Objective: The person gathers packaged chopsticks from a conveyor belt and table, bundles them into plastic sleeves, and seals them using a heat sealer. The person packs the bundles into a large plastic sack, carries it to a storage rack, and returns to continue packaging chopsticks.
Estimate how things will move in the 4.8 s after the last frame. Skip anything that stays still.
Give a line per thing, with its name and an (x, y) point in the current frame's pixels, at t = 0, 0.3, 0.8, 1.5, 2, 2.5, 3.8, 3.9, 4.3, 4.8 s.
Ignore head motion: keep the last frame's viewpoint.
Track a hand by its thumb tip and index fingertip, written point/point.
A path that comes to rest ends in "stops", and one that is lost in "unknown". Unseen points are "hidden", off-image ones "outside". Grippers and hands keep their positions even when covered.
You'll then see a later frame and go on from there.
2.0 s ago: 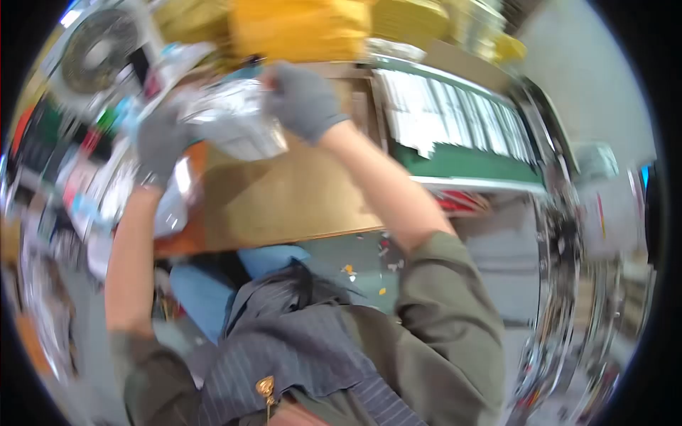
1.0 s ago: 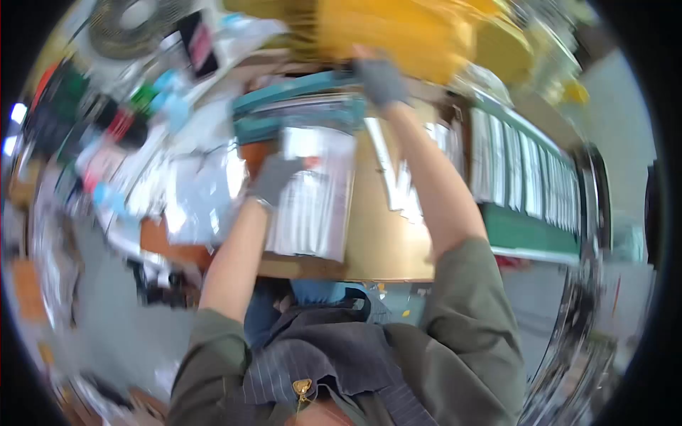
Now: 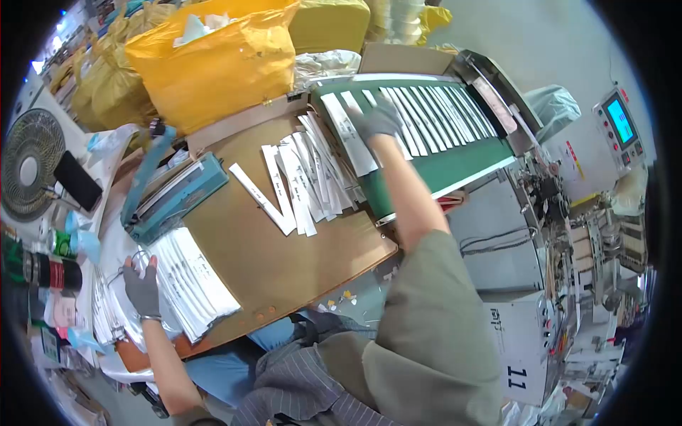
few white paper chopstick sleeves: (373, 106) (377, 106) (200, 331) (185, 403) (336, 375) (390, 359) (401, 337) (409, 332) (414, 297) (373, 285)
bare wooden chopsticks: hidden hidden hidden (188, 385) (413, 299) (498, 234) (478, 319) (489, 308) (517, 201) (566, 248)
left hand: (155, 259)/(140, 260) (210, 274)/(202, 264) (214, 341)/(240, 332) (204, 405)/(222, 399) (321, 387)/(330, 387) (385, 372)/(386, 374) (380, 359)/(383, 362) (388, 353)/(389, 358) (403, 320)/(396, 333) (366, 298)/(363, 308)
right hand: (345, 105)/(370, 101) (389, 127)/(389, 126) (205, 279)/(223, 271) (181, 404)/(174, 385) (371, 316)/(362, 328) (541, 195)/(527, 186) (459, 320)/(457, 311) (494, 286)/(481, 281) (545, 204)/(540, 204) (559, 252)/(563, 249)

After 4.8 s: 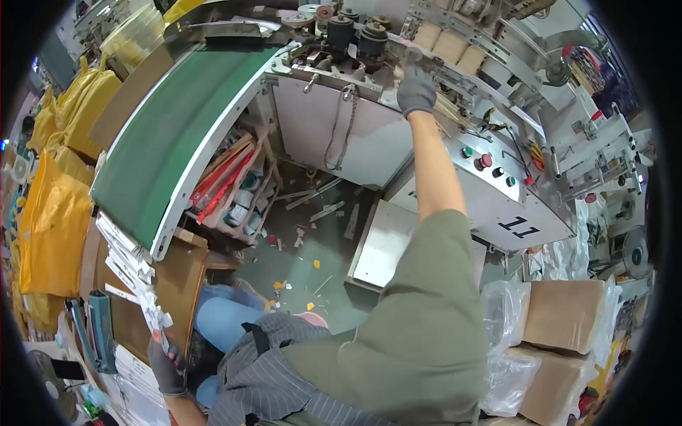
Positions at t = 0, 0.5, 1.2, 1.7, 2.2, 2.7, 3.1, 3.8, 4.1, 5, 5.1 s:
bare wooden chopsticks: (410, 66) (423, 96) hidden hidden hidden hidden hidden hidden hidden hidden hidden
few wrapped chopstick packets: hidden hidden hidden hidden (128, 419) (126, 417) (119, 405) (102, 344) (96, 353) hidden hidden
bundle of wrapped chopsticks: (126, 261) (126, 261) (126, 261) (128, 265) (144, 260) (145, 266) (144, 270) (140, 290) (141, 293) (142, 314) (142, 321)
right hand: (404, 78)/(408, 70) (401, 102)/(428, 79) (230, 298)/(226, 286) (109, 261)/(98, 229) (121, 254)/(127, 230) (122, 259)/(128, 235) (121, 263)/(126, 239) (119, 279)/(119, 248) (118, 282)/(122, 251) (120, 313)/(125, 303) (121, 320)/(128, 317)

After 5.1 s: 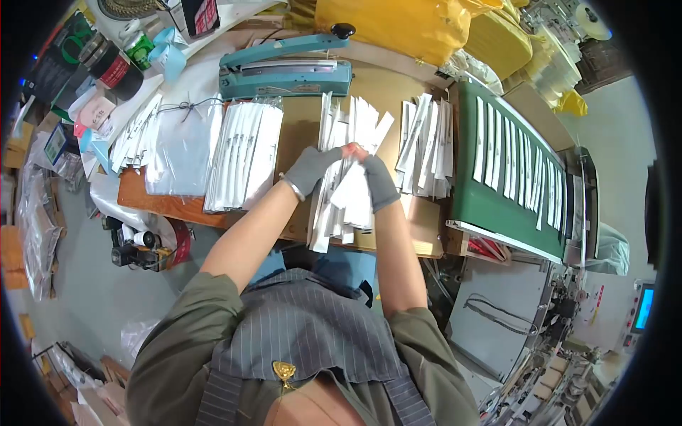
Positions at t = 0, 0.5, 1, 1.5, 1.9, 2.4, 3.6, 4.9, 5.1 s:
bundle of wrapped chopsticks: (347, 170) (342, 161) (289, 279) (279, 273) (317, 298) (313, 264) (320, 187) (285, 125) (285, 129)
clear plastic sleeve: hidden hidden (162, 161) (153, 147) (257, 180) (307, 253) (334, 194) (285, 124) (286, 128)
left hand: (346, 151)/(343, 152) (337, 205)/(346, 153) (222, 195)/(226, 191) (168, 171)/(174, 167) (244, 139)/(258, 145) (310, 329)/(300, 323) (350, 143)/(358, 109) (285, 82)/(283, 84) (287, 84)/(277, 82)
right hand: (356, 150)/(349, 148) (316, 207)/(349, 117) (275, 217)/(266, 211) (250, 209)/(240, 188) (337, 239)/(313, 192) (331, 291)/(328, 280) (378, 187)/(396, 183) (331, 40)/(339, 44) (329, 42)/(337, 45)

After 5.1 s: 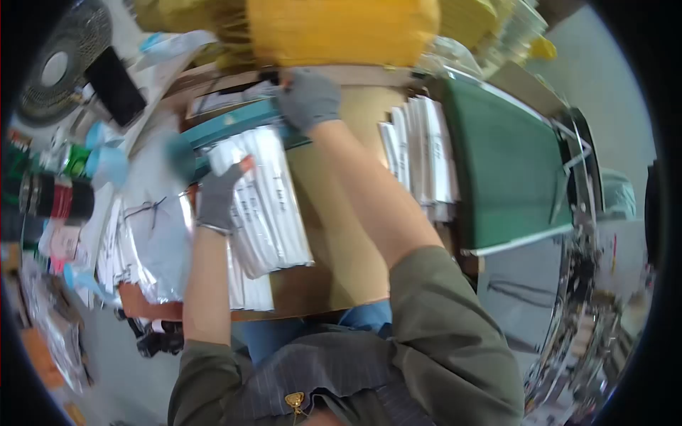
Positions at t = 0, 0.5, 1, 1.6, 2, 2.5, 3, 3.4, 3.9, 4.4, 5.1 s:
bundle of wrapped chopsticks: (264, 202) (285, 209) stops
clear plastic sleeve: (264, 202) (285, 209) stops
bundle of wrapped chopsticks: (421, 154) (404, 174) (398, 192) (356, 360) (331, 366) (340, 352) (385, 361) (395, 376) (360, 355) (233, 229) (229, 227)
clear plastic sleeve: hidden hidden hidden (164, 371) (168, 250) (318, 354) (397, 346) (339, 305) (382, 364) (236, 234) (229, 227)
bundle of wrapped chopsticks: hidden hidden hidden hidden hidden (591, 329) (591, 329) (591, 329) (591, 329) (503, 181) (410, 207)
left hand: (247, 162)/(235, 155) (380, 170)/(351, 165) (426, 226)/(401, 169) (352, 369)/(368, 330) (169, 250)/(167, 249) (282, 324)/(296, 322) (383, 335)/(378, 327) (302, 284)/(303, 259) (369, 392)/(351, 391) (224, 247)/(207, 254) (396, 242)/(388, 228)
right hand: (279, 85)/(290, 85) (409, 141)/(448, 133) (420, 208)/(422, 153) (356, 373)/(320, 351) (325, 346)/(314, 344) (351, 326)/(334, 311) (429, 334)/(413, 317) (450, 355)/(439, 335) (403, 395)/(373, 374) (499, 193)/(504, 183) (412, 215)/(399, 217)

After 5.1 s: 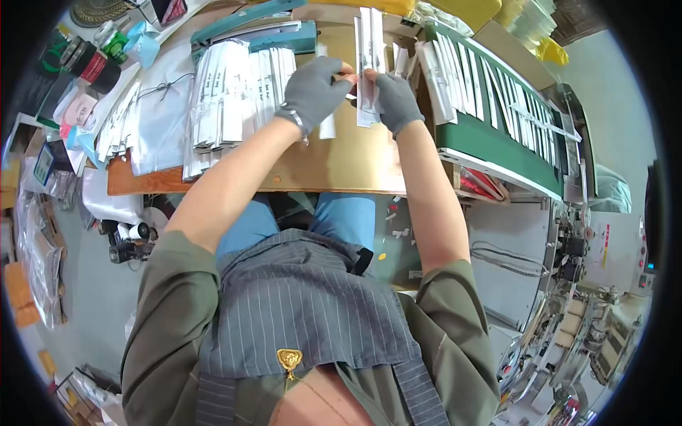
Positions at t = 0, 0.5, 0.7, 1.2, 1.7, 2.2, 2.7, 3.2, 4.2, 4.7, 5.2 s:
white chopstick packet: hidden hidden (313, 52) (336, 43) (386, 54) (372, 132) (357, 110) (276, 117) (368, 151) (379, 200) (347, 117)
white chopstick packet: (546, 122) (546, 122) (546, 122) (546, 86) (566, 114) (387, 197) (367, 181) (308, 184) (366, 222) (363, 231) (365, 141)
bare wooden chopsticks: hidden hidden hidden hidden hidden hidden (418, 146) (415, 117) (441, 89) (420, 149) (574, 248)
bundle of wrapped chopsticks: (371, 66) (370, 77) (376, 81) stops
left hand: (353, 79)/(349, 74) (336, 77)/(324, 84) (315, 79)/(307, 86) (326, 74)/(319, 78) (369, 85)/(374, 89) (371, 187)/(381, 192) (338, 184)/(346, 203) (285, 188)/(290, 207) (326, 195)/(336, 231) (328, 215)/(324, 256) (340, 157)/(334, 172)
right hand: (371, 69)/(363, 77) (374, 72)/(369, 80) (491, 80)/(497, 72) (540, 83)/(541, 82) (621, 126)/(613, 117) (425, 168)/(413, 170) (363, 172)/(359, 169) (461, 104)/(445, 101) (410, 99)/(407, 121) (399, 168)/(387, 133) (566, 245)/(572, 240)

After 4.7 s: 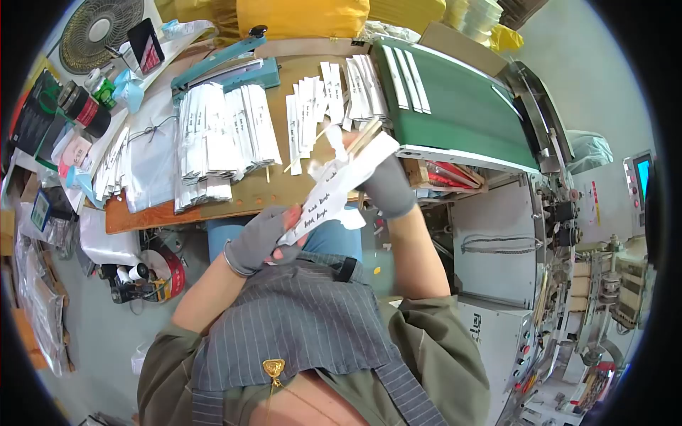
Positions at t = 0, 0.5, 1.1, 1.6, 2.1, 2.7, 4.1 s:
white chopstick packet: (336, 186) (303, 129) hidden hidden (252, 32) hidden hidden
white chopstick packet: (325, 213) (326, 143) hidden hidden (265, 21) hidden hidden
bare wooden chopsticks: (362, 138) (559, 209) (544, 295) hidden hidden hidden hidden
bundle of wrapped chopsticks: (332, 101) (332, 101) (332, 101) (332, 101) (332, 101) (329, 104) (333, 205)
left hand: (294, 206)/(298, 245) (302, 162)/(301, 178) (301, 158)/(289, 155) (269, 174)/(266, 177) (257, 75)/(259, 87) (307, 66)/(284, 64) (337, 157)/(334, 163)
right hand: (347, 157)/(335, 133) (549, 208)/(554, 202) (540, 298)/(547, 310) (479, 240)/(491, 236) (384, 117)/(384, 102) (345, 82)/(376, 70) (353, 137)/(341, 134)

